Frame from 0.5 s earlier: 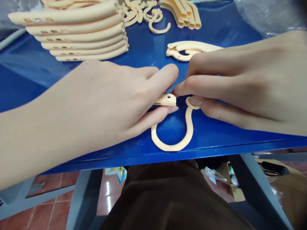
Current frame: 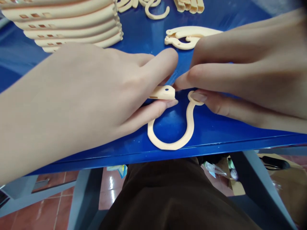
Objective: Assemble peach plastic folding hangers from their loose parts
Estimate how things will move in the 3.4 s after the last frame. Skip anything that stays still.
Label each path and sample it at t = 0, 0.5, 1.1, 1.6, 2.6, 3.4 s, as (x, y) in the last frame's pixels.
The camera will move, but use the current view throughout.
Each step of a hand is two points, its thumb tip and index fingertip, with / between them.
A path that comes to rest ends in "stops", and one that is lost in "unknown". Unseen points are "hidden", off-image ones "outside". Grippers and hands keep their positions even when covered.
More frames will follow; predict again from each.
peach plastic hanger hook: hidden hidden (178, 117) (229, 114) (225, 115) (222, 123)
peach plastic hanger arm: (161, 93) (161, 95) (167, 83) (169, 85) (169, 88) (170, 89)
left hand: (172, 101)/(153, 85) (178, 89)/(154, 90) (165, 83)/(159, 84) (168, 87)/(160, 85) (169, 90)/(167, 80) (167, 91)/(167, 80)

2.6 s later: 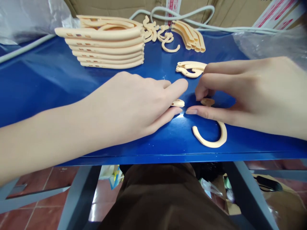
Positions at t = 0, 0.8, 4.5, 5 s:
peach plastic hanger hook: (221, 130) (219, 136) hidden hidden
left hand: (178, 105)/(174, 97) (176, 106)/(175, 97) (177, 108)/(166, 99) (176, 103)/(171, 99)
right hand: (191, 110)/(208, 104) (199, 109)/(204, 110) unknown

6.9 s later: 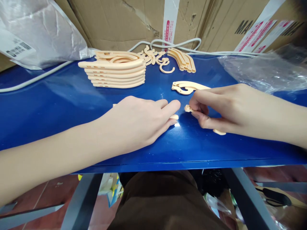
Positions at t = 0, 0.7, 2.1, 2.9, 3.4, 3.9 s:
peach plastic hanger hook: (211, 125) (218, 137) (198, 152) (200, 130) (198, 130) (195, 129)
left hand: (171, 119)/(166, 116) (170, 118)/(166, 115) (172, 119)/(167, 115) (171, 120)/(167, 116) (171, 118)/(167, 116) (172, 117)/(171, 112)
right hand: (194, 116)/(199, 119) (192, 125)/(190, 131) (181, 141)/(184, 125) (188, 125)/(188, 128) (186, 127)/(185, 127) (189, 129)/(190, 127)

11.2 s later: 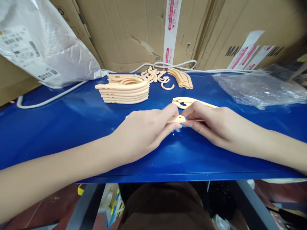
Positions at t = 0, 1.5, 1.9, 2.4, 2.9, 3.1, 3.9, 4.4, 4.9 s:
peach plastic hanger hook: (197, 120) hidden (185, 115) (185, 115) (183, 114) (185, 111) (197, 110) (198, 109) (201, 109)
peach plastic hanger arm: (174, 119) (167, 123) (164, 118) (164, 118) (162, 118) (162, 116) (168, 112) (174, 121) (170, 124)
left hand: (176, 122)/(169, 127) (183, 127)/(167, 127) (178, 123)/(179, 117) (177, 123)/(183, 111) (177, 123)/(181, 109) (177, 121)/(181, 114) (177, 115)/(170, 128) (176, 116)/(177, 125) (171, 127)/(184, 133)
right hand: (185, 122)/(183, 124) (188, 122)/(173, 117) (186, 115)/(181, 118) (184, 116)/(186, 117) (185, 115)/(187, 121) (189, 113)/(186, 118) (189, 113)/(176, 107) (190, 111)/(191, 111) (190, 111)/(197, 110)

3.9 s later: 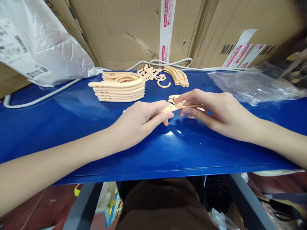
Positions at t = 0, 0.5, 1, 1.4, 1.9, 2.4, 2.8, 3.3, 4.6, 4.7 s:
peach plastic hanger hook: (192, 107) (193, 106) (196, 106) (197, 103) (192, 109) (191, 113) (192, 114) (193, 110) (192, 115) (192, 115)
peach plastic hanger arm: (164, 110) (170, 118) (166, 122) (160, 127) (151, 136) (147, 132) (150, 128) (164, 115) (149, 116) (147, 117)
left hand: (173, 113)/(166, 126) (172, 113)/(173, 123) (166, 125)/(179, 130) (160, 127)/(173, 143) (166, 117)/(167, 113) (154, 119)/(163, 112) (156, 122)/(155, 121) (162, 118)/(168, 120) (172, 120)/(163, 127) (173, 121)/(159, 130)
right hand: (184, 110)/(172, 104) (185, 108)/(186, 109) (186, 108)/(192, 107) (189, 106)/(192, 107) (183, 113)/(185, 113) (178, 122)/(186, 119) (178, 120)/(187, 120) (178, 119)/(185, 116) (178, 127)/(185, 122) (178, 128)/(186, 123)

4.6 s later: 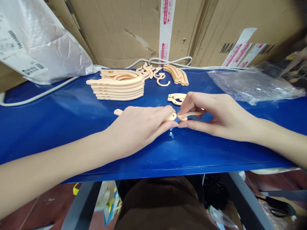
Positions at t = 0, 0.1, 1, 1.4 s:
peach plastic hanger arm: (149, 115) (146, 116) (159, 118) (157, 119)
left hand: (172, 119)/(163, 126) (172, 119)/(159, 129) (175, 123)/(159, 131) (172, 124)/(161, 131)

